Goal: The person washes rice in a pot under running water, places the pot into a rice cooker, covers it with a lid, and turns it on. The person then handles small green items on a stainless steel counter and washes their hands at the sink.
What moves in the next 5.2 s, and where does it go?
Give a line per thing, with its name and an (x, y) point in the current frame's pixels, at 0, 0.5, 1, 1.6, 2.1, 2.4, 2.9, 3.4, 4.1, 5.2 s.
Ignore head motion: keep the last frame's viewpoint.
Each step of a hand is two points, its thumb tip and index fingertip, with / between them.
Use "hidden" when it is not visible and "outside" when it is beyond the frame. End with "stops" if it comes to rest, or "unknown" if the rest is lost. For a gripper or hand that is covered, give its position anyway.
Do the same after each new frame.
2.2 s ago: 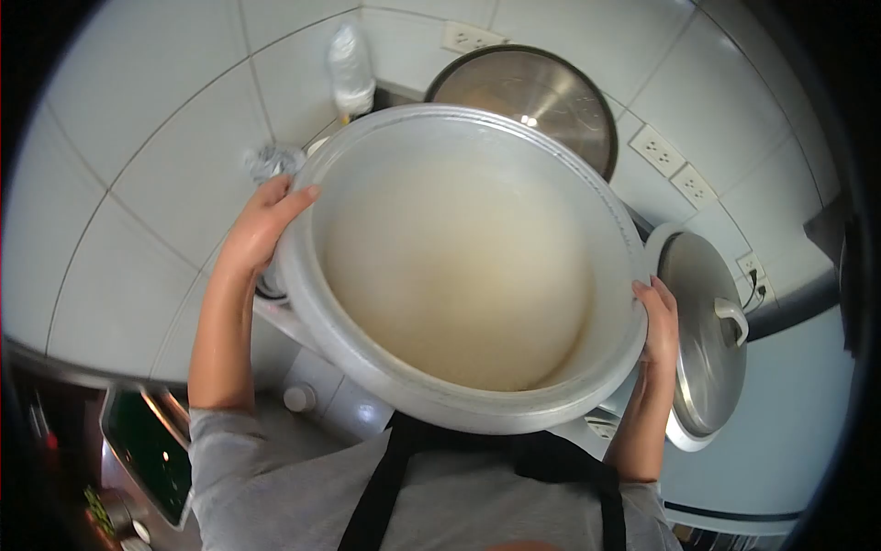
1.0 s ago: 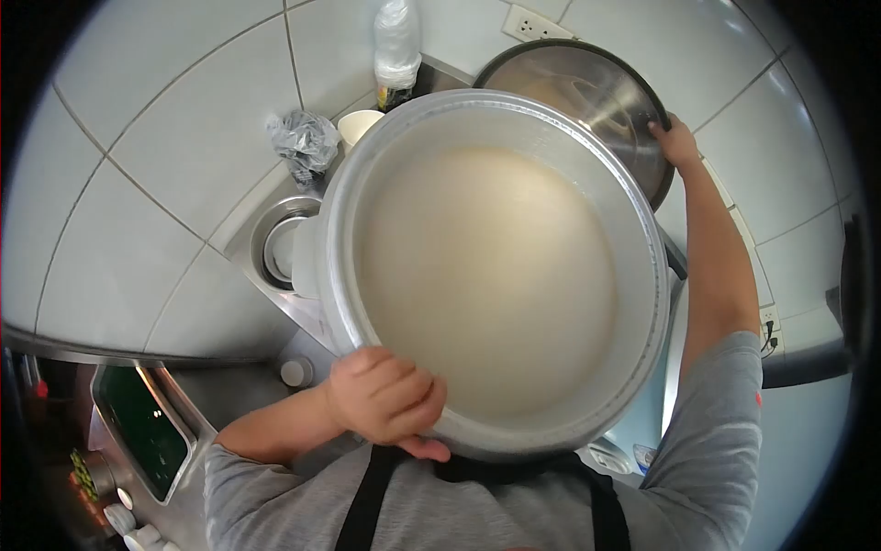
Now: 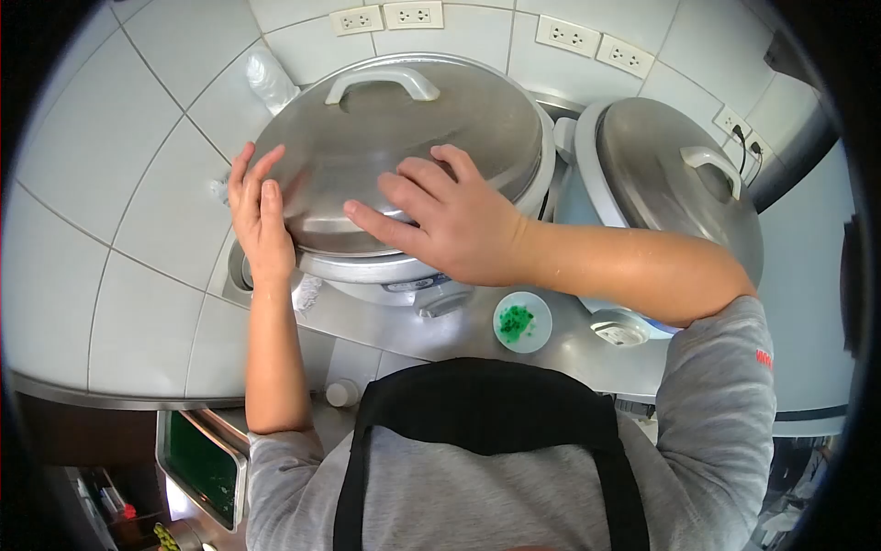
steel rice cooker lid with white handle: (399, 154) (370, 118) stops
black power plug with cord: hidden (522, 79) (506, 64) (551, 39) (553, 39) (552, 41) (552, 41) hidden hidden hidden
small white bowl of green pieces: (522, 322) (522, 322) (522, 322) (522, 322) (522, 322) (522, 322) (522, 322) (515, 325) outside (198, 526)
left hand: (269, 178)/(283, 150) (366, 230)/(332, 192) (381, 239)/(337, 194) (375, 242)/(334, 199) (340, 314)/(308, 300) (452, 319)/(431, 308) (447, 307)/(430, 302) (447, 525)/(437, 514) outside outside
right hand: (411, 232)/(366, 211) (511, 44)/(514, 47) (504, 73)/(511, 84) (555, 42)/(561, 61) (541, 31)/(565, 41) outside unknown

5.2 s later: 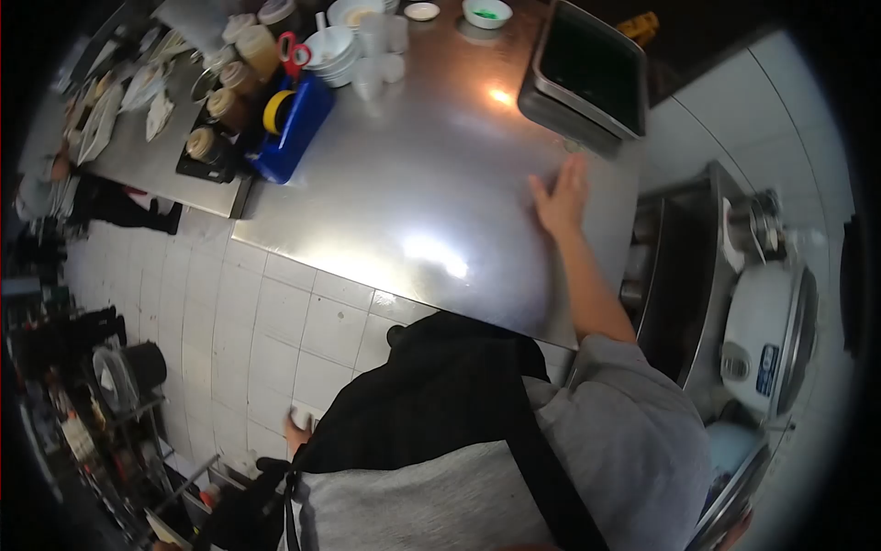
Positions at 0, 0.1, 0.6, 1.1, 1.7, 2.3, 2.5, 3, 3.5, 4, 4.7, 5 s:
small green jelly scrap: hidden hidden (576, 144) (576, 144) (576, 144) (587, 156) (580, 164) (590, 178) (555, 209) (577, 211) (547, 213) (512, 212)
left hand: (307, 417)/(289, 407) (285, 385)/(264, 371) (359, 316)/(343, 283) (497, 177)/(484, 132) (563, 166)/(559, 138) (547, 147)/(558, 156) (559, 149)/(580, 156) (576, 158)/(597, 166) (543, 186)/(566, 197) (566, 189)/(590, 198) (537, 191)/(559, 198) (500, 191)/(524, 197)
right hand: (530, 178)/(570, 154) (575, 181)/(613, 166) (576, 169)/(612, 146) (560, 168)/(575, 136) (572, 153)/(577, 125) (587, 156)/(580, 150) (596, 162)/(587, 158) (615, 178)/(609, 171) (631, 201)/(643, 204) (613, 198)/(602, 196) (600, 229)/(583, 212) (599, 167)/(589, 155)

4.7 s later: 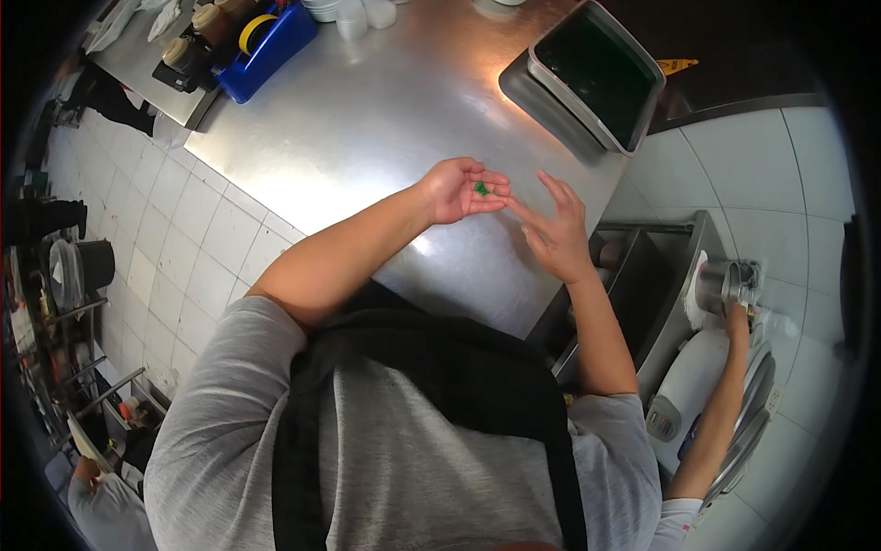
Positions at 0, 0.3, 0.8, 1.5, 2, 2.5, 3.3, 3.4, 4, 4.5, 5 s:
small green jelly scrap: (480, 189) (438, 175) (310, 218) (266, 262) (182, 311) (195, 418) (320, 507) (319, 526) outside outside outside
left hand: (479, 164)/(503, 178) (434, 152)/(460, 165) (303, 199)/(330, 201) (256, 244)/(283, 240) (175, 293)/(187, 287) (189, 414)/(188, 401) (319, 509)/(310, 501) (322, 528)/(312, 521) outside outside outside
right hand: (538, 224)/(521, 198) (565, 164)/(558, 148) (543, 161)/(539, 147) (345, 203)/(334, 195) (189, 315)/(170, 321) (201, 287)/(204, 279) (202, 427)/(203, 421) (198, 371)/(198, 369) (242, 506)/(241, 503) outside outside

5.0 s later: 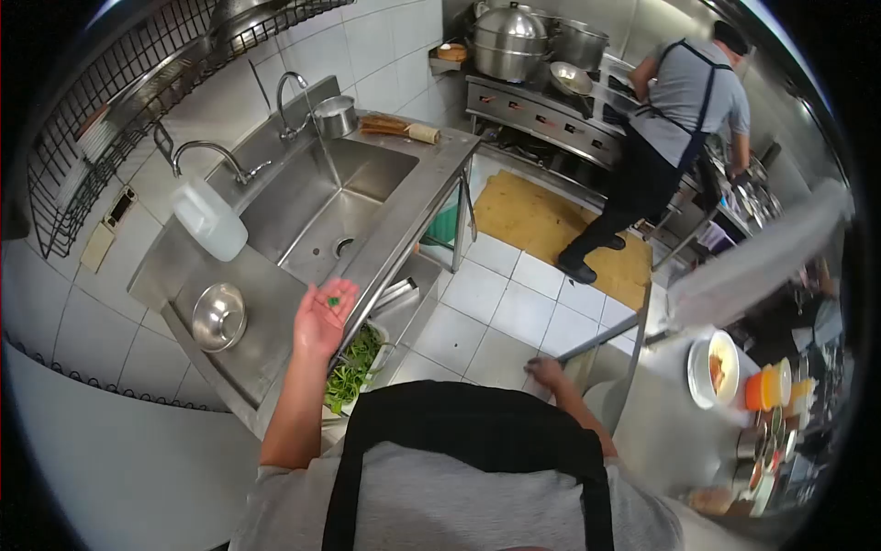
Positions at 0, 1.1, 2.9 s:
left hand: (312, 287)/(338, 286) (324, 145)/(331, 148) (334, 209)/(324, 207)
right hand: (522, 371)/(528, 366) (323, 109)/(317, 104) (349, 175)/(340, 173)

